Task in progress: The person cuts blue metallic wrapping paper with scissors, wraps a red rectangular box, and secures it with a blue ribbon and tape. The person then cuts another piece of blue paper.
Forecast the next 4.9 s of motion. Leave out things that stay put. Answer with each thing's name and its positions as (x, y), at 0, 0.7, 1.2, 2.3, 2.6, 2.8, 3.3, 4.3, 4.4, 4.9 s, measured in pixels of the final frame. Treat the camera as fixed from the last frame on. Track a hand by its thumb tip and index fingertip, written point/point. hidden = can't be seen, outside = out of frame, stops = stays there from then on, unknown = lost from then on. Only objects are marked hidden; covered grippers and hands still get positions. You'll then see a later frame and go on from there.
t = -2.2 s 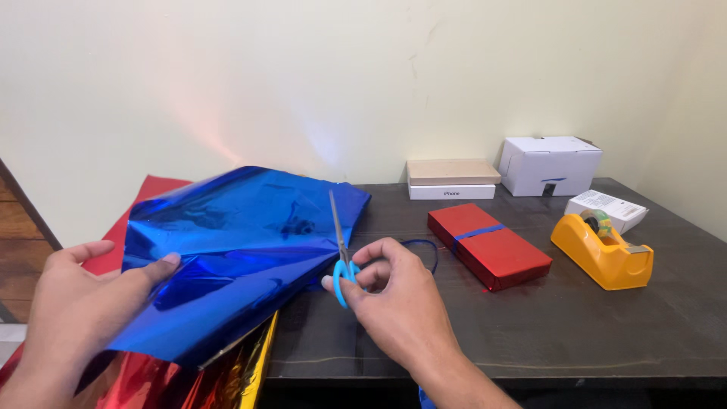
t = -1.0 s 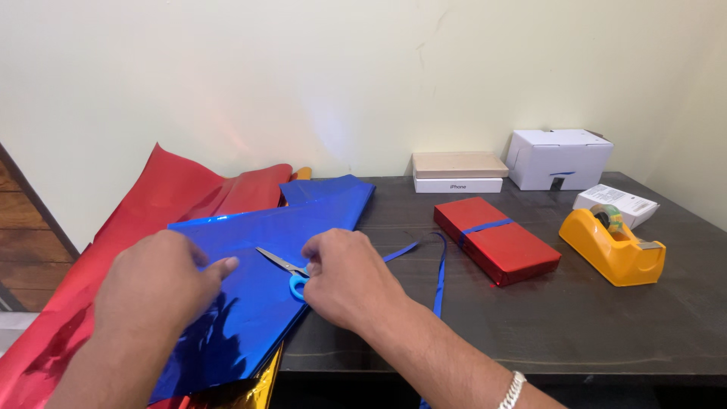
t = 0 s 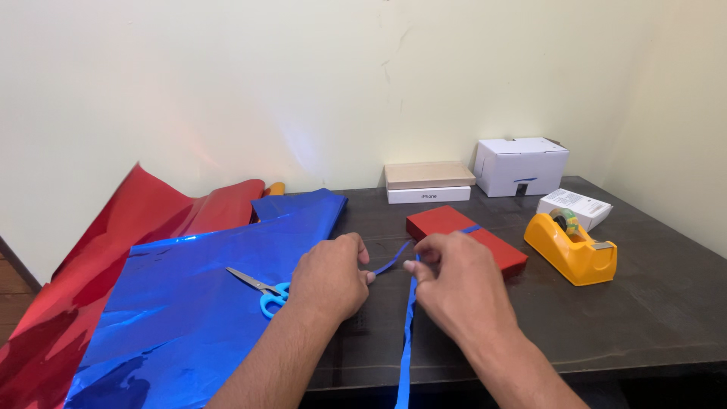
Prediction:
red foil-wrapped box: (471, 234) (463, 238) (450, 216) (325, 199) (330, 172) (328, 175) (360, 189) (387, 198) stops
long blue ribbon strip: (415, 267) (417, 256) (418, 257) (405, 263) (406, 261) (406, 273) (385, 176) (387, 147) (391, 145) (401, 148)
left hand: (369, 279)/(359, 264) (374, 274)/(361, 278) (377, 276)/(365, 282) (321, 199)/(321, 188) (333, 191)/(278, 150) (334, 194)/(296, 173) (349, 194)/(311, 132) (371, 194)/(383, 183) (371, 186)/(385, 180) (388, 206)/(370, 202)
right hand: (412, 265)/(422, 251) (460, 268)/(518, 227) (442, 243)/(498, 225) (406, 273)/(422, 281) (395, 287)/(434, 298) (399, 307)/(425, 320) (397, 184)/(395, 195) (413, 128)/(413, 119) (415, 127)/(417, 117) (424, 115)/(424, 110)

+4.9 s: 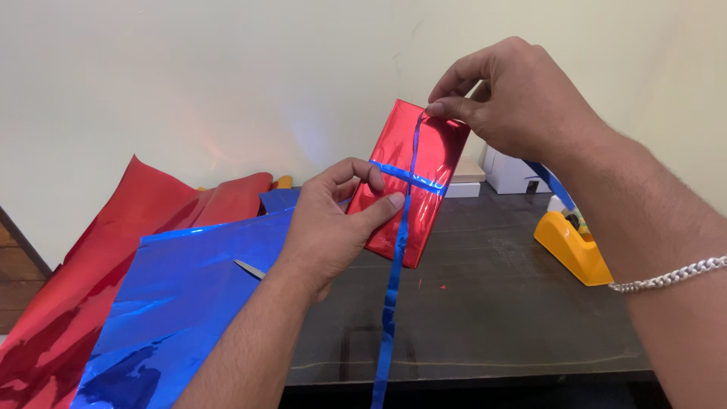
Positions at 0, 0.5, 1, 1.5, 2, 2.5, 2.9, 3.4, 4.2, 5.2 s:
red foil-wrapped box: (409, 182) (413, 187) (412, 179) (420, 180) (429, 171) (385, 107) (360, 117) (354, 122) (373, 173) (413, 242)
long blue ribbon strip: (416, 142) (422, 149) (420, 148) (422, 148) (423, 147) (390, 157) (383, 151) (384, 158) (389, 193) (448, 260)
left hand: (401, 200)/(383, 195) (423, 225)/(384, 201) (403, 218)/(380, 190) (406, 217)/(386, 187) (410, 208)/(387, 173) (375, 139)/(356, 116) (364, 126)/(364, 123) (365, 134)/(358, 128) (372, 168)/(359, 179) (418, 252)/(401, 207)
right hand: (439, 109)/(439, 104) (441, 107)/(443, 105) (459, 94)/(456, 91) (465, 90)/(463, 86) (465, 108)/(460, 94) (426, 147)/(423, 137) (425, 153)/(395, 145) (415, 150)/(408, 136) (408, 205)/(406, 190) (441, 198)/(445, 204)

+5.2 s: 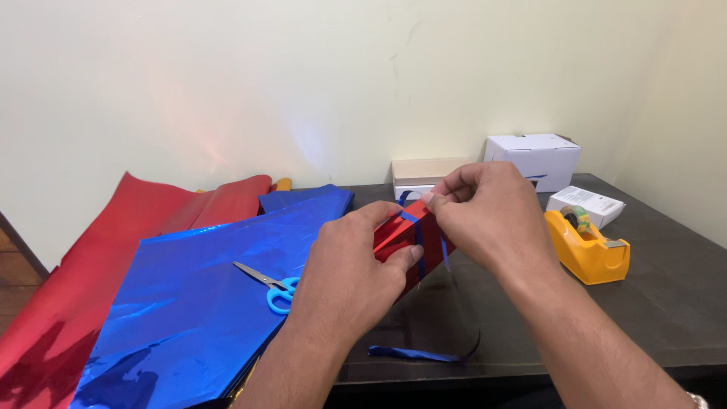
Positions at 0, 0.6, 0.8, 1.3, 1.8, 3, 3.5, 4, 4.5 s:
red foil-wrapped box: (411, 242) (410, 258) (404, 261) (401, 248) (425, 236) (352, 193) (354, 192) (363, 193) (348, 197)
long blue ribbon strip: (446, 259) (455, 258) (483, 236) (454, 234) (439, 192) (371, 144) (377, 141) (391, 142) (395, 168)
left hand: (415, 252)/(398, 208) (409, 252)/(396, 225) (398, 244)/(382, 228) (392, 224)/(389, 230) (440, 225)/(400, 223) (355, 189)/(321, 200) (358, 194)/(329, 190) (364, 196)/(341, 193) (350, 196)/(322, 196)
right hand: (439, 197)/(442, 203) (471, 178)/(467, 186) (472, 181)/(465, 190) (458, 207)/(463, 191) (458, 180)/(467, 167) (402, 212)/(403, 217) (401, 204)/(382, 214) (401, 222)/(386, 204) (426, 205)/(421, 193)

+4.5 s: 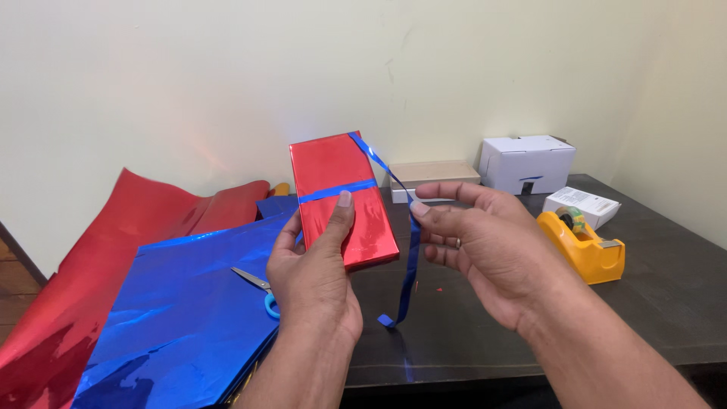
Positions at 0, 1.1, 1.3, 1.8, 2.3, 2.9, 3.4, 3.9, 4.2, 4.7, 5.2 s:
red foil-wrapped box: (342, 200) (343, 198) (339, 198) (335, 193) (332, 193) (339, 197) (352, 218) (364, 225) (390, 274) (369, 275) (353, 241)
long blue ribbon strip: (389, 170) (353, 172) (342, 170) (335, 185) (336, 188) (367, 197) (363, 213) (393, 179) (447, 166) (480, 126) (467, 115)
left hand: (344, 198)/(316, 199) (331, 200)/(319, 200) (329, 198)/(315, 197) (329, 195)/(308, 194) (321, 195)/(308, 194) (313, 192)/(327, 196) (324, 189)/(339, 203) (351, 218)/(341, 210) (358, 264)/(366, 241) (337, 263)/(349, 244) (327, 225)/(335, 225)
right hand: (419, 207)/(414, 195) (376, 224)/(360, 230) (368, 225)/(357, 233) (364, 232)/(365, 243) (374, 232)/(356, 240) (391, 228)/(375, 244) (376, 236)/(393, 236) (411, 193)/(404, 191) (507, 110)/(496, 123) (562, 55)/(545, 76) (572, 37)/(550, 58)

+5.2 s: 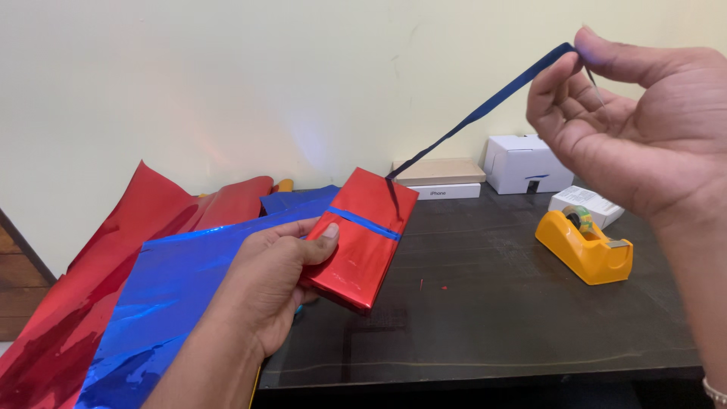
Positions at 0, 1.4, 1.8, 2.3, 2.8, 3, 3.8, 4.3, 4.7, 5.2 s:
red foil-wrapped box: (361, 239) (354, 180) (372, 183) (380, 210) (415, 236) (425, 239) (412, 246) (411, 262) (417, 269) (416, 282)
long blue ribbon strip: (477, 114) (343, 200) (360, 208) (374, 221) (421, 202) (440, 231) (438, 233) (424, 243) (408, 258) (412, 269)
left hand: (335, 223)/(343, 223) (324, 159)/(329, 167) (347, 164)/(355, 173) (364, 181)/(383, 181) (360, 167)/(374, 216) (382, 175)/(403, 210) (405, 222)/(403, 187) (402, 233)/(370, 184) (407, 235)/(373, 206) (410, 247)/(394, 237)
right hand: (587, 34)/(563, 56) (375, 239)/(418, 175) (400, 228)/(398, 154) (413, 234)/(407, 182) (422, 224)/(435, 203) (442, 202)/(445, 194) (437, 193)/(418, 193) (417, 206)/(409, 210) (401, 224)/(434, 213) (408, 237)/(440, 202)

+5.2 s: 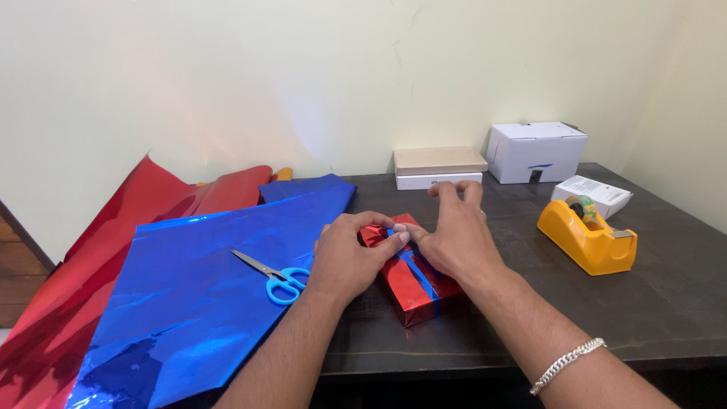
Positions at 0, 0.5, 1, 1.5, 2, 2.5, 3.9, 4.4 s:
long blue ribbon strip: (409, 257) (405, 239) (406, 233) (406, 227) (409, 250) (402, 242) stops
left hand: (406, 235)/(390, 224) (403, 238)/(380, 228) (395, 226)/(384, 226) (402, 256)/(391, 234) stops
right hand: (405, 225)/(437, 189) (414, 256)/(428, 237) (425, 255)/(436, 245) (434, 238)/(440, 237) (402, 210)/(404, 219) (408, 252)/(420, 253) (411, 259)/(413, 259) (417, 266)/(408, 263)

